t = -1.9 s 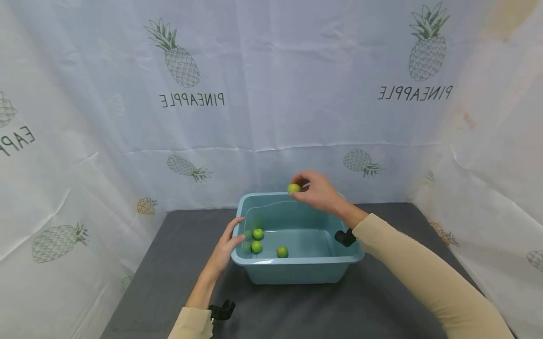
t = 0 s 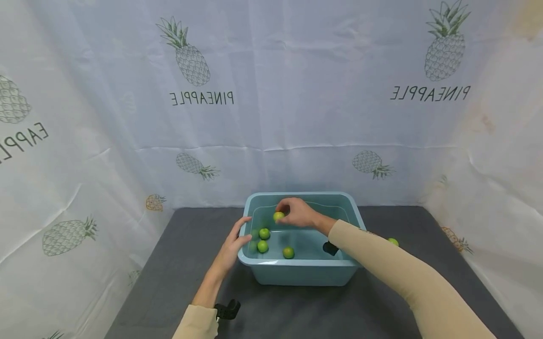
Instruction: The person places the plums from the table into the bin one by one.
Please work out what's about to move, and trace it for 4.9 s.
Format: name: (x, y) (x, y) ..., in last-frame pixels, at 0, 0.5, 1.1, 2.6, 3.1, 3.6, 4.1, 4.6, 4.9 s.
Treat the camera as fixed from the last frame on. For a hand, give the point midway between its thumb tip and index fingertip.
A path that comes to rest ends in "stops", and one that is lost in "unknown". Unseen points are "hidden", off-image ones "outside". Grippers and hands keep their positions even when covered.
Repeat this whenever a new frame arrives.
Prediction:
green plum: (279, 218) (275, 233) stops
right hand: (275, 220) (276, 214) (286, 199) (352, 205) (368, 211) (378, 215) (389, 221) (398, 233) (401, 238)

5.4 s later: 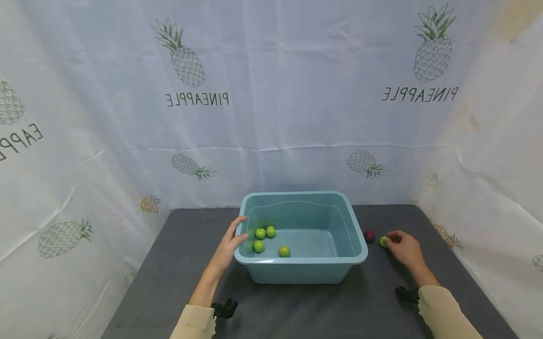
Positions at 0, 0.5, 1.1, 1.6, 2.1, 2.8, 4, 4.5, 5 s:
green plum: (385, 242) (381, 241) (383, 239) (380, 232) (378, 225) (369, 214) (342, 201) (331, 197) (320, 188)
right hand: (391, 240) (385, 240) (384, 239) (382, 233) (378, 225) (370, 213) (342, 200) (330, 197) (318, 188)

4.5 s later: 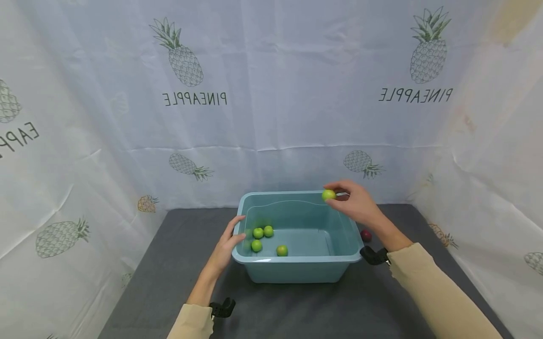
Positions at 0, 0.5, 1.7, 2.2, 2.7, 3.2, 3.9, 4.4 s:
green plum: (328, 196) (317, 188) (285, 194) (281, 201) (278, 205) (276, 214) (266, 255) hidden
right hand: (327, 196) (316, 188) (282, 194) (278, 202) (275, 207) (273, 216) (273, 204) (280, 202)

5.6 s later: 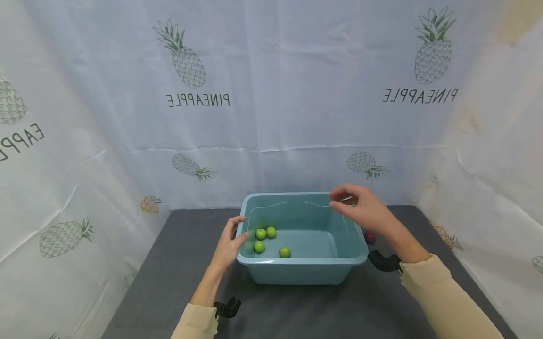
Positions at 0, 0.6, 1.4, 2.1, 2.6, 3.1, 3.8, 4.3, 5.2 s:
dark red plum: (370, 238) (370, 238) (370, 238) (370, 238) (370, 236) (369, 233) (365, 223) (366, 218) (359, 208)
right hand: (333, 202) (365, 206) (375, 217) (373, 232) (373, 238) (372, 234) (367, 223) (367, 217) (360, 207)

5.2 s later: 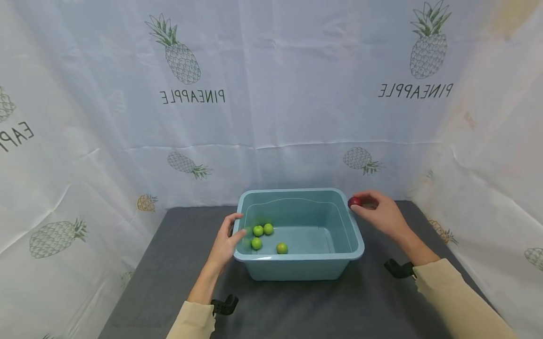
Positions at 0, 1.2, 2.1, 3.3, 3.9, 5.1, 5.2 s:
dark red plum: (355, 203) (326, 185) (295, 188) (277, 202) (276, 207) (263, 249) (263, 249)
right hand: (357, 203) (326, 186) (293, 187) (276, 204) (274, 209) (274, 207) (275, 204)

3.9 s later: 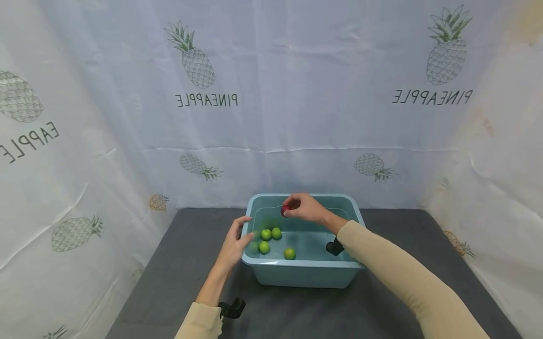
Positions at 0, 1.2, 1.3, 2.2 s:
dark red plum: (286, 211) (272, 253) stops
right hand: (284, 213) (283, 210) (285, 208) (316, 197)

